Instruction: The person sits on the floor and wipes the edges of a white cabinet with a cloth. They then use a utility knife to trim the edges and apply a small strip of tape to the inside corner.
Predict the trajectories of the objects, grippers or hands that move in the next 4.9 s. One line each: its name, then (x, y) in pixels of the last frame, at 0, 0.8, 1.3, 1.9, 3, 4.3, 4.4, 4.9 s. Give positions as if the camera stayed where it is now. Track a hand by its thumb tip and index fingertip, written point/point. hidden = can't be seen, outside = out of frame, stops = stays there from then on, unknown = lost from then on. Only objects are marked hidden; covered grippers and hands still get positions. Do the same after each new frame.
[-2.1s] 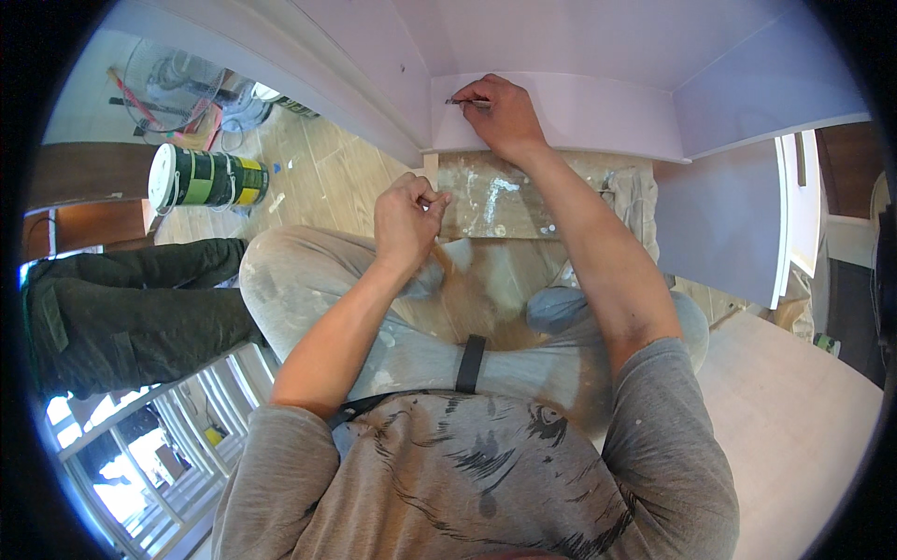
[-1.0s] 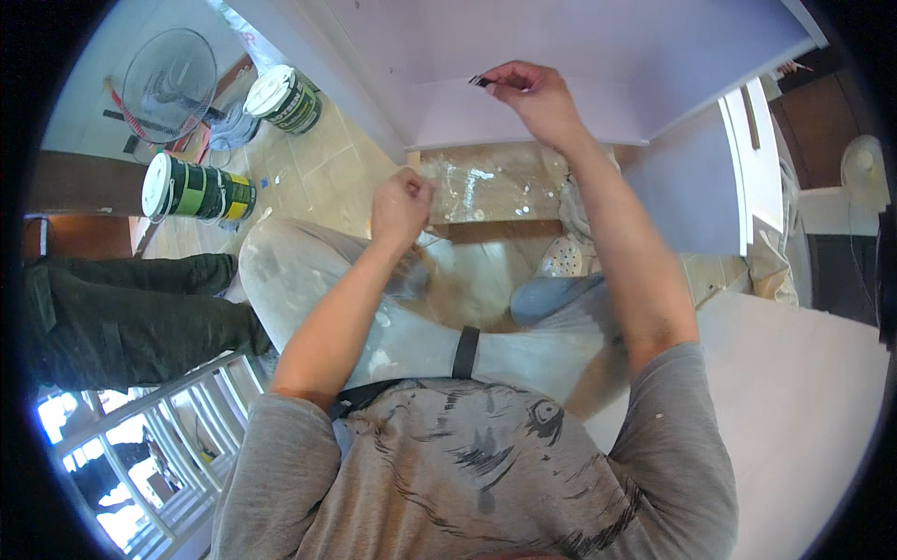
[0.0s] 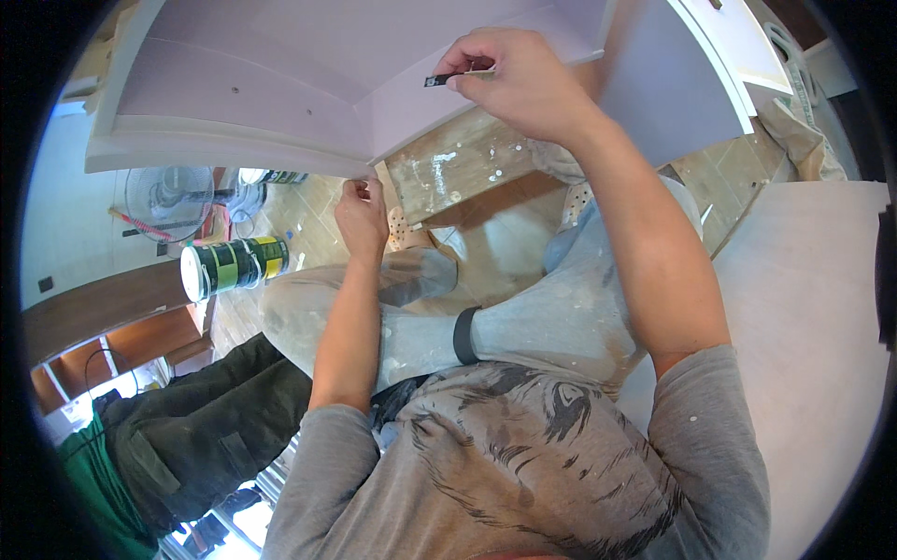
small utility knife: (454, 77) (443, 102) (434, 111) (437, 110) (446, 111) (412, 131) (414, 141) (407, 152)
left hand: (374, 177)/(366, 189) (380, 172)/(369, 177) (372, 188)/(374, 198) (371, 184)/(374, 182) (427, 180)/(393, 156) (411, 171)/(410, 181) (410, 169)/(410, 174) (403, 173)/(395, 159)
right hand: (456, 81)/(446, 72) (449, 103)/(439, 96) (443, 111)/(433, 105) (447, 110)/(436, 104) (451, 114)/(444, 107) (415, 138)/(414, 131) (416, 148)/(416, 141) (410, 156)/(412, 151)

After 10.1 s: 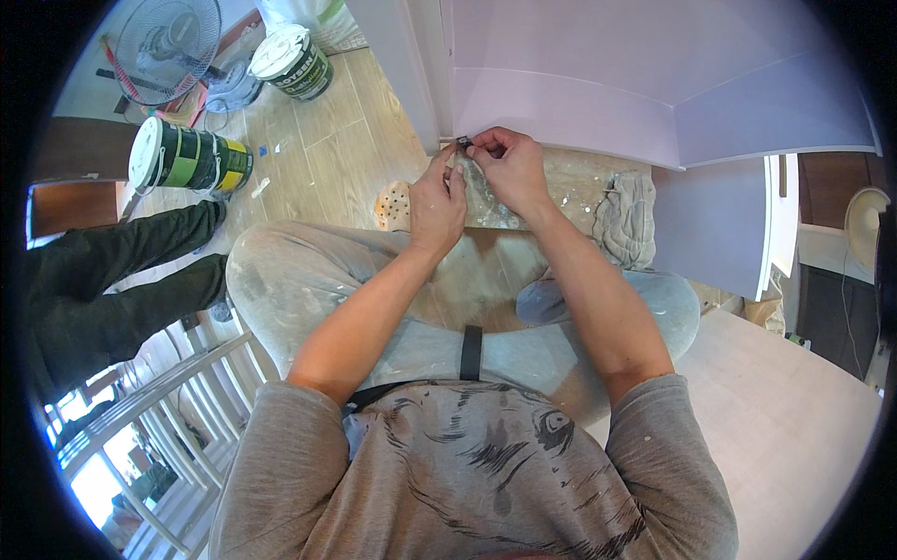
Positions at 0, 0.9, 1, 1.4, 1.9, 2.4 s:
small utility knife: (471, 144) (532, 168) (539, 168) (578, 194) (589, 211) (673, 257)
left hand: (459, 167)/(452, 146) (453, 183)/(440, 208) (458, 189)/(443, 214) outside unknown
right hand: (471, 150)/(474, 146) (525, 174)/(532, 170) (531, 173)/(539, 169) (569, 199)/(575, 193) (581, 216)/(584, 210) (661, 259)/(664, 249)

